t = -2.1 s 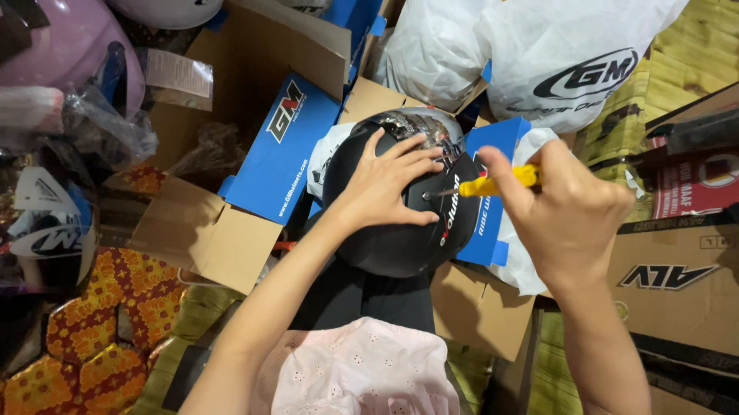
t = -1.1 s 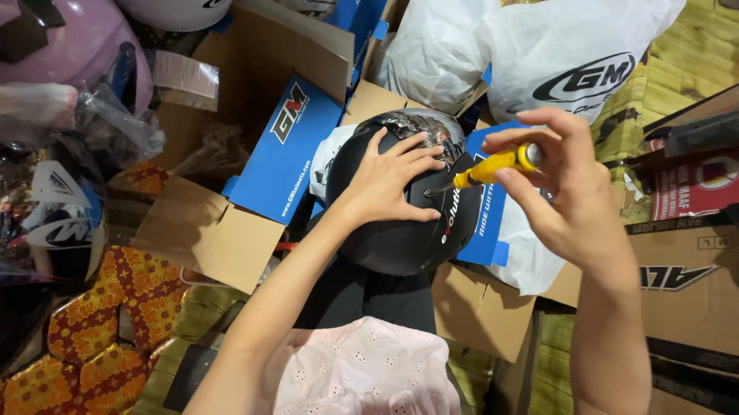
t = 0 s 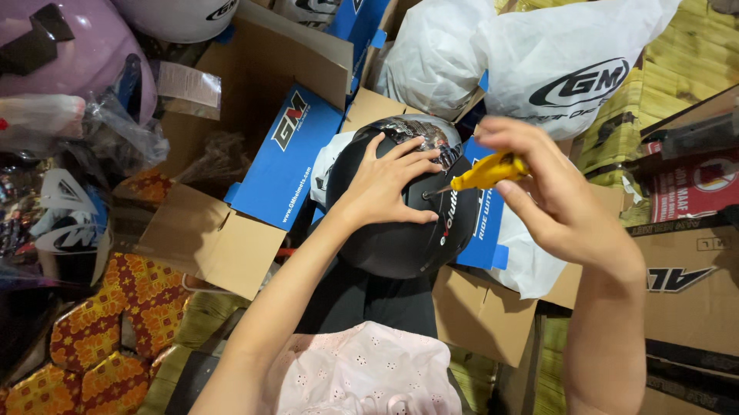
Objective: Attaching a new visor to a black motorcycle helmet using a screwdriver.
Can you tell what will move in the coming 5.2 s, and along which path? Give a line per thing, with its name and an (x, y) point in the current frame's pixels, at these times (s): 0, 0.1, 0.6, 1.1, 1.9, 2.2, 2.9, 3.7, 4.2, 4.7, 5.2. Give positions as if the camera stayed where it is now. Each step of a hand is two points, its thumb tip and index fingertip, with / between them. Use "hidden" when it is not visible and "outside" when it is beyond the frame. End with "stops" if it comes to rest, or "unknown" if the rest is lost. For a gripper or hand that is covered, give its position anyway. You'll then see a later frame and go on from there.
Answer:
right hand: (502, 187)/(485, 148) (498, 192)/(484, 155) (494, 187)/(478, 156) (495, 179)/(478, 144) (492, 185)/(480, 172) (480, 161)/(508, 157) (498, 189)/(486, 163) (480, 202)/(477, 170) (492, 183)/(480, 133) (465, 156)/(510, 164) (476, 171)/(498, 152)

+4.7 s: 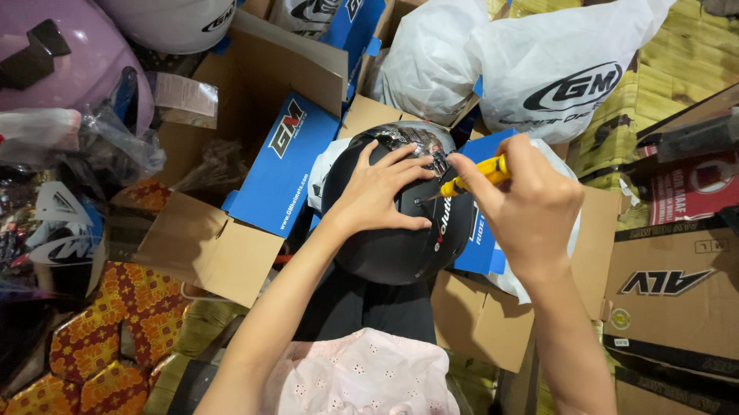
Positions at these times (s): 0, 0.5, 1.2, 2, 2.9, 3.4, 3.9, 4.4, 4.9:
black motorcycle helmet: (397, 210) (396, 210) (397, 212) (395, 211) (392, 212) (393, 223) (401, 232) (420, 239) (415, 218)
yellow screwdriver: (469, 180) (471, 170) (473, 173) (466, 181) (458, 179) (475, 196) (491, 232) (516, 284) (474, 300)
mirrored helmet visor: (418, 141) (418, 141) (417, 143) (417, 141) (417, 143) (415, 157) (439, 181) (471, 193) (456, 153)
left hand: (430, 231)/(435, 183) (430, 244)/(435, 183) (424, 243)/(427, 181) (423, 243)/(425, 180) (427, 240)/(424, 181) (431, 279)/(430, 212) (340, 167)/(367, 176) (361, 192)/(391, 202) (343, 181)/(380, 187)
right hand: (456, 164)/(501, 171) (466, 178)/(488, 159) (465, 183)/(492, 164) (449, 196)/(483, 173) (451, 181)/(481, 159) (442, 195)/(474, 176) (457, 231)/(483, 206) (493, 266)/(515, 248) (470, 274)/(487, 253)

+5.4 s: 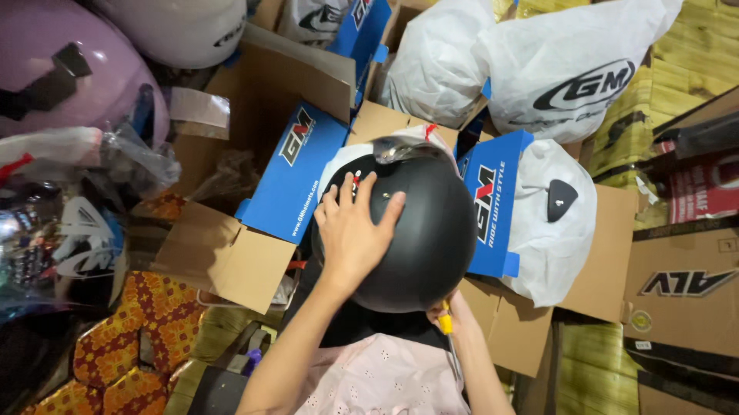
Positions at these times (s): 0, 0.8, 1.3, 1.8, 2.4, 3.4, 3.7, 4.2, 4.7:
black motorcycle helmet: (398, 231) (415, 251) (409, 235) stops
yellow screwdriver: (446, 326) (496, 310) (485, 290) (500, 252) (490, 237) (498, 233) (582, 215) (570, 205) (587, 240)
mirrored helmet visor: (410, 149) (432, 178) (421, 169) (426, 181) stops
left hand: (401, 205)/(376, 185) (405, 206)/(392, 187) (409, 143)/(376, 165) (418, 177)/(392, 166) (420, 185)/(397, 164) (414, 179)/(390, 163) stops
right hand: (443, 276)/(438, 288) (501, 262)/(482, 265) (478, 250)/(470, 237) (473, 247)/(490, 216) (452, 239)/(471, 194) (474, 220)/(482, 193) (563, 205)/(581, 202) (565, 201)/(570, 204) (573, 211)/(581, 212)

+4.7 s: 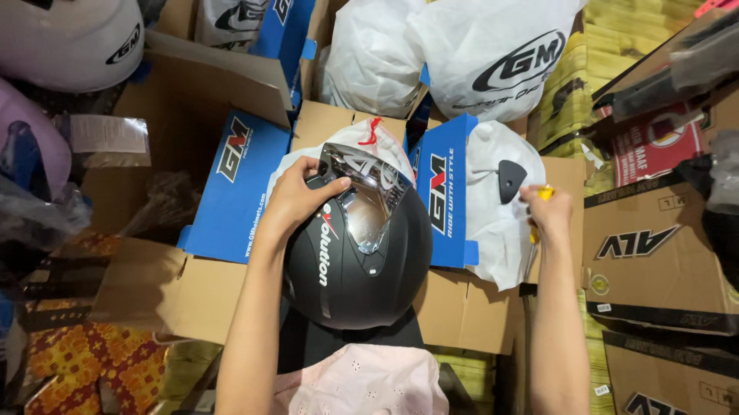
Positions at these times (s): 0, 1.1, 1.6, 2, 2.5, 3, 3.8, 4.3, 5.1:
yellow screwdriver: (538, 219) (491, 253) (436, 271) (437, 265) (433, 260) (436, 181) (419, 159) (418, 160) (431, 177)
mirrored helmet visor: (367, 193) (367, 190) (372, 180) (368, 180) (365, 177) (375, 178) (366, 170) (365, 170) (368, 180)
black triangular visor side cover: (510, 180) (454, 202) (384, 239) (381, 239) (382, 239) (381, 246) (375, 232) (373, 232) (376, 252)
left hand: (354, 188)/(330, 173) (355, 191)/(328, 173) (364, 196)/(365, 186) (380, 253)/(366, 193) (393, 295)/(382, 211) (392, 298)/(383, 220) (392, 280)/(377, 208) (394, 277)/(374, 208) (401, 292)/(376, 224)
right hand: (522, 192)/(530, 192) (457, 237)/(466, 249) (393, 265)/(401, 267) (392, 269)/(402, 275) (396, 265)/(406, 255) (427, 177)/(431, 169) (408, 160)/(413, 158) (407, 159)/(413, 158) (422, 166)/(426, 165)

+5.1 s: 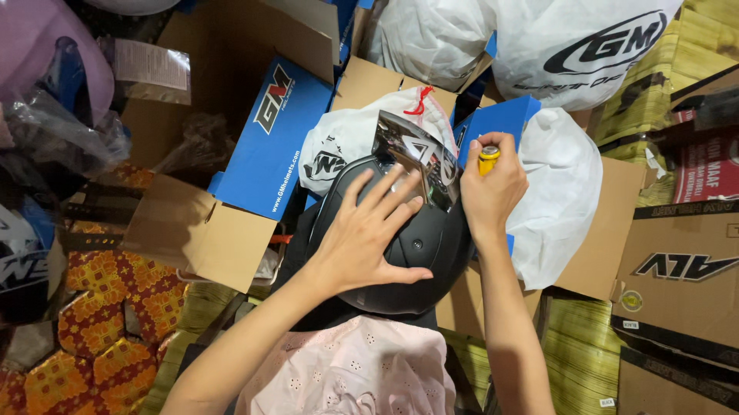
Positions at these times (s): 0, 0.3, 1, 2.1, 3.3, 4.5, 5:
black motorcycle helmet: (391, 236) (392, 235) (392, 239) (400, 241) (403, 222) (410, 227) (393, 232)
yellow screwdriver: (487, 163) (488, 162) (498, 172) (510, 211) (546, 181) (566, 172) (419, 118)
mirrored helmet visor: (420, 157) (420, 156) (425, 165) (430, 161) (428, 143) (437, 146) (428, 164)
black triangular visor side cover: (420, 236) (423, 235) (426, 249) (438, 245) (434, 212) (439, 216) (428, 233)
left hand: (438, 282)/(424, 207) (439, 281)/(424, 206) (442, 290)/(430, 220) (453, 290)/(442, 216) (449, 262)/(432, 191) (451, 267)/(438, 193) (443, 285)/(430, 206)
right hand: (479, 149)/(484, 148) (480, 151)/(485, 150) (484, 155)/(489, 160) (484, 181)/(489, 191) (529, 149)/(530, 151) (532, 155)/(537, 143) (403, 167)/(378, 128)

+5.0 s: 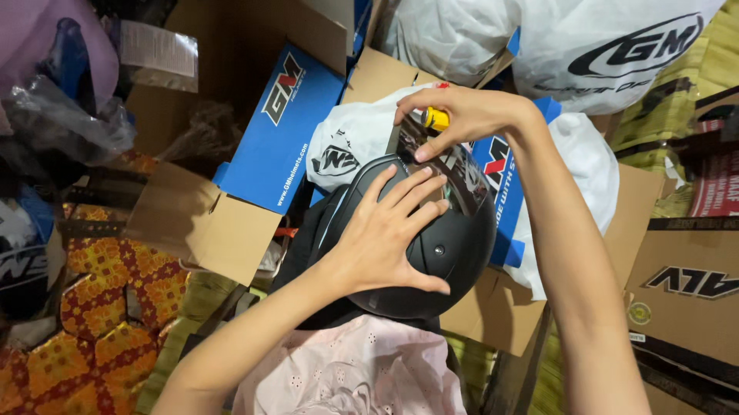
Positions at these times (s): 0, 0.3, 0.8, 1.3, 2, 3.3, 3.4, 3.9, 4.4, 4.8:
black motorcycle helmet: (404, 239) (408, 241) (406, 242) (405, 240) (416, 237) (413, 240) (411, 240) (414, 235) stops
yellow screwdriver: (436, 120) (445, 127) (441, 129) (435, 132) (545, 132) (578, 239) (545, 260) (512, 254) stops
mirrored helmet visor: (445, 169) (455, 173) (454, 180) (452, 179) (456, 164) (453, 164) (452, 162) (453, 156) (456, 152) (458, 152)
black triangular visor side cover: (441, 242) (444, 251) (441, 255) (440, 256) (438, 244) (444, 243) (447, 241) (456, 228) stops
left hand: (455, 297)/(445, 214) (454, 310)/(451, 222) (450, 311)/(451, 230) (451, 310)/(449, 231) (446, 295)/(440, 218) (451, 298)/(446, 220) (457, 297)/(449, 218) (469, 286)/(460, 211) (472, 282)/(462, 208) (474, 279)/(466, 207)
right hand: (417, 171)/(393, 127) (427, 180)/(404, 134) (427, 184)/(409, 137) (425, 190)/(410, 142) (518, 117)/(516, 121) (542, 214)/(537, 207) (496, 245)/(495, 232) (464, 244)/(462, 235) (462, 241)/(463, 220) (465, 237)/(472, 228)

